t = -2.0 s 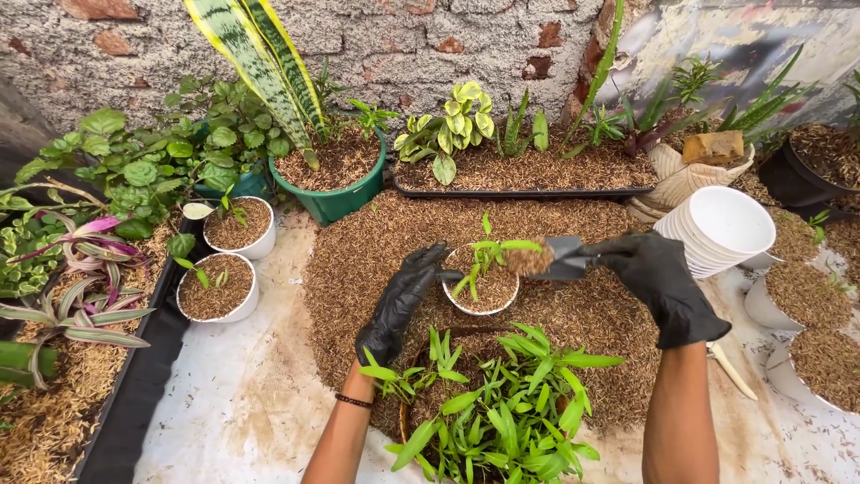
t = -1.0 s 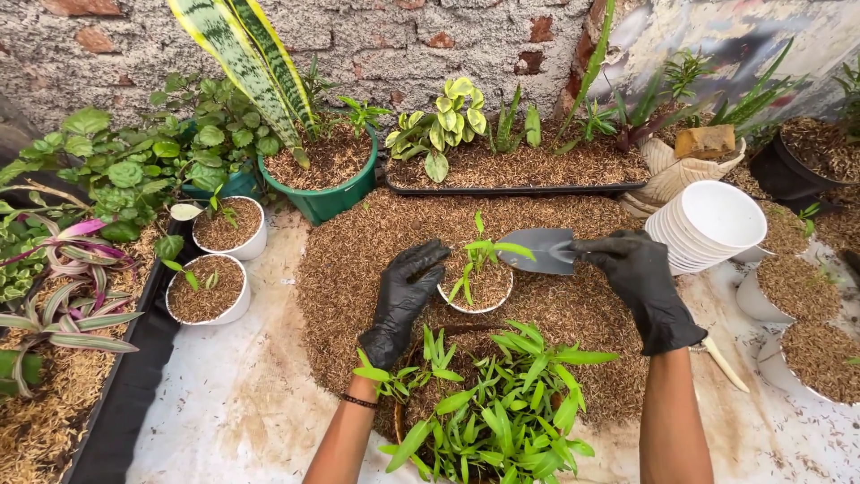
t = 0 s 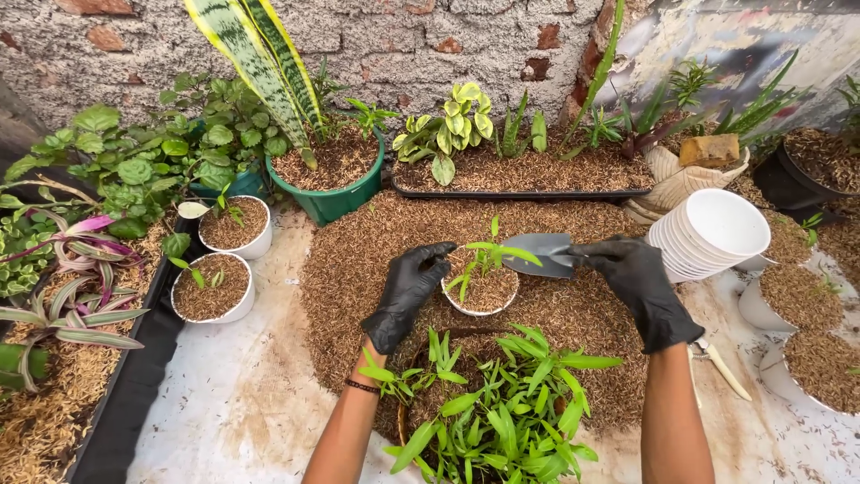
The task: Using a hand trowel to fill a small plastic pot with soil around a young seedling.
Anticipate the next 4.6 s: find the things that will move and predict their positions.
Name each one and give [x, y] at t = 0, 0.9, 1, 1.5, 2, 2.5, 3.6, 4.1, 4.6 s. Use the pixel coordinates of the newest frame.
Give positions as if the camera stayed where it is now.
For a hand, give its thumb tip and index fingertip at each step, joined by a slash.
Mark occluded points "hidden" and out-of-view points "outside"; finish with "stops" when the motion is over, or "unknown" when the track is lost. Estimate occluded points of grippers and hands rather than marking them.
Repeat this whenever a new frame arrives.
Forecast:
grey hand trowel: [554, 255] [529, 259] [543, 267] [510, 246] [507, 245] [542, 295] [544, 249] [528, 246] [501, 243]
left hand: [454, 263]/[453, 243] [456, 274]/[450, 263] [458, 284]/[449, 263] [462, 251]/[460, 253] [460, 255]/[459, 253] [456, 283]/[467, 278] [457, 277]/[452, 254] [462, 278]/[456, 267] [471, 267]/[459, 242]
right hand: [582, 263]/[576, 252] [557, 269]/[548, 259] [572, 277]/[565, 267] [542, 249]/[535, 239] [543, 257]/[532, 246] [584, 295]/[568, 292] [578, 262]/[575, 250] [565, 250]/[554, 241] [528, 241]/[521, 234]

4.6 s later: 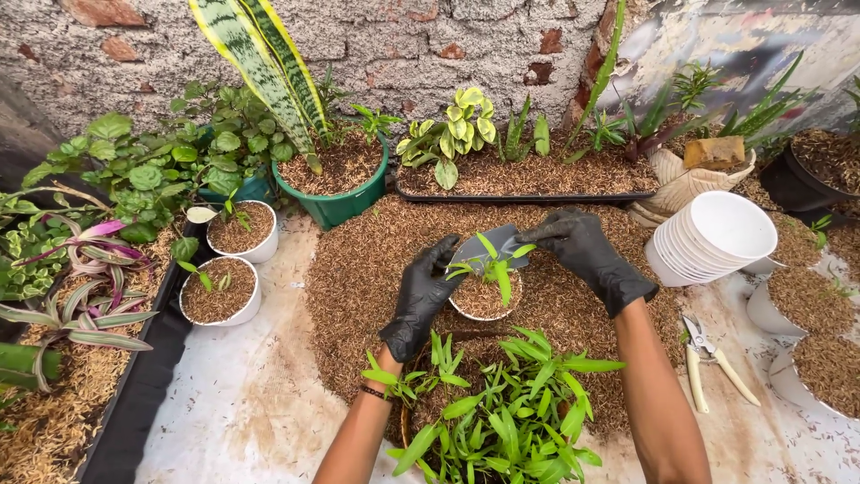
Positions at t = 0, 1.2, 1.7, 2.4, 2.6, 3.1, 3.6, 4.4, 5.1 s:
grey hand trowel: [503, 247] [507, 250] [493, 247] [527, 252] [534, 257] [507, 238] [493, 249] [530, 254] [496, 249]
left hand: [473, 271]/[461, 246] [449, 269]/[447, 247] [461, 271]/[456, 267] [460, 283]/[456, 263] [457, 271]/[456, 254] [466, 277]/[454, 256] [464, 266]/[459, 256] [454, 286]/[452, 266] [469, 273]/[463, 258]
right hand: [529, 245]/[523, 238] [536, 260]/[524, 247] [519, 247]/[513, 240] [558, 264]/[553, 254] [563, 264]/[557, 254] [536, 241]/[528, 231] [519, 246]/[514, 238] [559, 264]/[556, 254] [528, 255]/[524, 244]

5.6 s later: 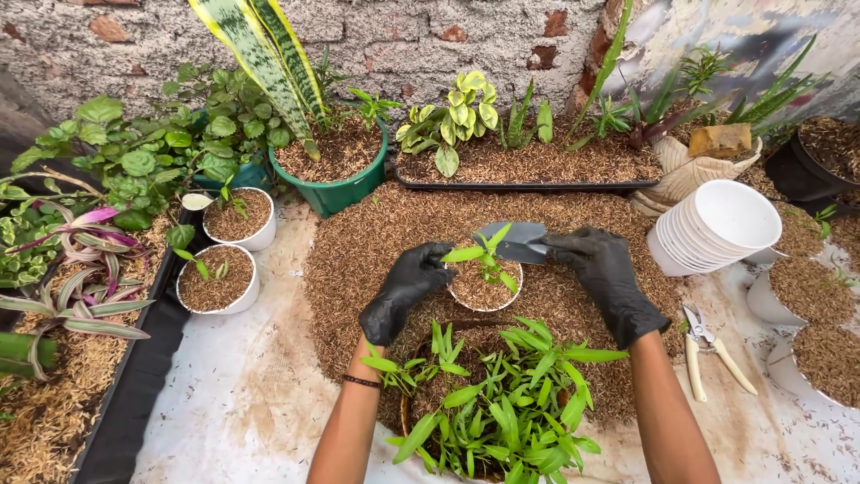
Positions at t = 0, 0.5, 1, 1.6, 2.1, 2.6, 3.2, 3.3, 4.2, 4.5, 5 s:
grey hand trowel: [528, 242] [501, 237] [499, 236] [490, 238] [489, 238] [501, 239] [497, 236] [492, 235] [517, 239] [485, 232] [512, 232]
left hand: [461, 277]/[455, 249] [471, 251]/[466, 244] [469, 252]/[464, 242] [470, 260]/[461, 249] [468, 257]/[459, 247] [459, 273]/[452, 258] [467, 253]/[464, 244] [471, 256]/[465, 246] [448, 253]/[454, 233] [464, 252]/[457, 250] [461, 274]/[451, 253]
right hand: [558, 255]/[551, 243] [532, 245]/[525, 233] [526, 243]/[518, 231] [518, 239]/[517, 232] [517, 242]/[516, 236] [531, 248]/[527, 237] [527, 246]/[523, 234] [520, 243]/[514, 231] [547, 249]/[543, 237] [516, 235]/[510, 229] [542, 245]/[535, 236]

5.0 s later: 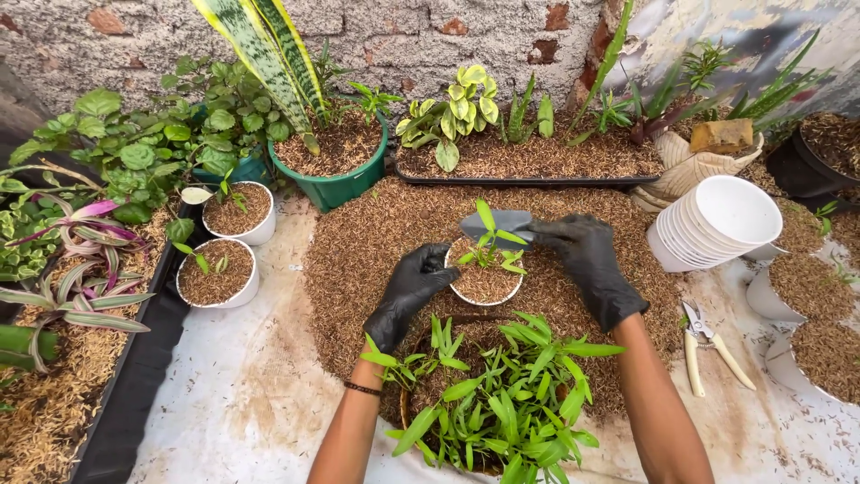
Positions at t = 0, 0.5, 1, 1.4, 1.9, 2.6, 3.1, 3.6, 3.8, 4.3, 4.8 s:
grey hand trowel: [513, 229] [502, 230] [489, 232] [536, 249] [494, 238] [559, 263] [492, 236] [513, 241] [532, 257] [485, 239] [502, 236]
left hand: [462, 271]/[452, 249] [449, 236]/[461, 233] [465, 250]/[459, 241] [460, 264]/[456, 242] [461, 254]/[457, 248] [463, 250]/[463, 227] [465, 250]/[462, 249] [460, 276]/[454, 248] [457, 264]/[459, 232] [457, 252]/[460, 247] [457, 272]/[454, 246]
right hand: [543, 242]/[537, 233] [528, 240]/[523, 227] [521, 234]/[514, 226] [555, 267]/[552, 252] [523, 243]/[513, 232] [579, 282]/[569, 265] [526, 242]/[523, 232] [535, 268]/[527, 254] [558, 283]/[551, 265] [518, 242]/[504, 230] [531, 252]/[520, 237]

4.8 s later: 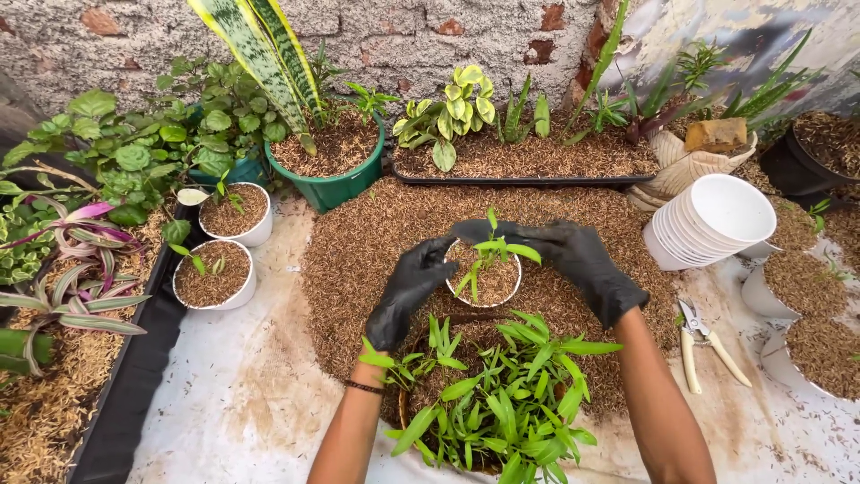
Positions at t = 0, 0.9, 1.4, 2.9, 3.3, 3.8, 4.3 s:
grey hand trowel: [500, 235] [488, 234] [526, 245] [544, 220] [558, 251] [538, 279] [542, 216]
left hand: [456, 271]/[453, 245] [466, 256]/[463, 250] [454, 261]/[456, 246] [430, 241]/[443, 226] [438, 252]/[459, 261] [460, 263]/[480, 255] [445, 239]/[468, 220]
right hand: [529, 251]/[518, 236] [516, 241]/[510, 234] [550, 274]/[546, 256] [565, 239]/[564, 223] [584, 264]/[580, 247] [576, 284]/[568, 273] [565, 233]/[563, 222]

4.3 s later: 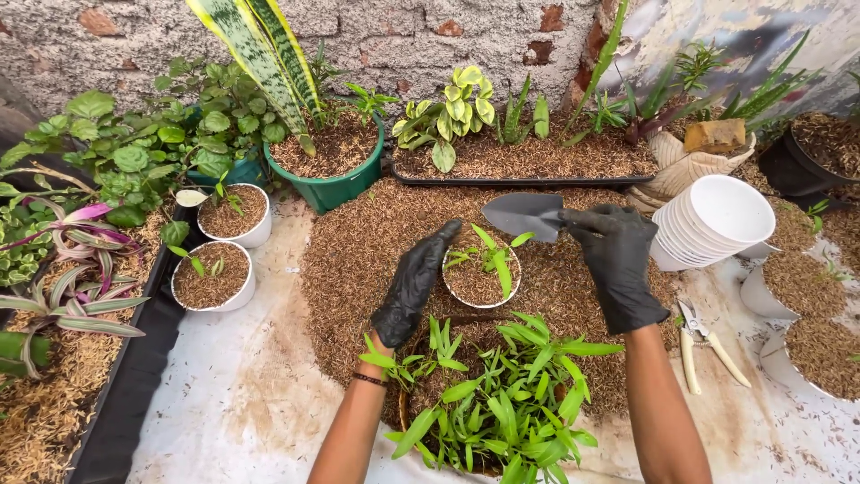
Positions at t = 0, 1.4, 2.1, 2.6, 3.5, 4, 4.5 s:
grey hand trowel: [540, 216] [538, 235] [568, 258] [526, 240] [520, 244] [524, 237] [504, 233]
left hand: [444, 240]/[466, 220] [445, 257]/[466, 240] [460, 271]/[450, 236] [457, 239]/[460, 215] [462, 286]/[448, 250] [456, 262]/[453, 243] [472, 253]/[459, 242]
right hand: [563, 234]/[561, 222] [565, 248]/[563, 233] [593, 273]/[592, 259] [553, 255]/[551, 241] [543, 266]/[539, 252] [550, 255]/[548, 236] [522, 244]/[513, 229]

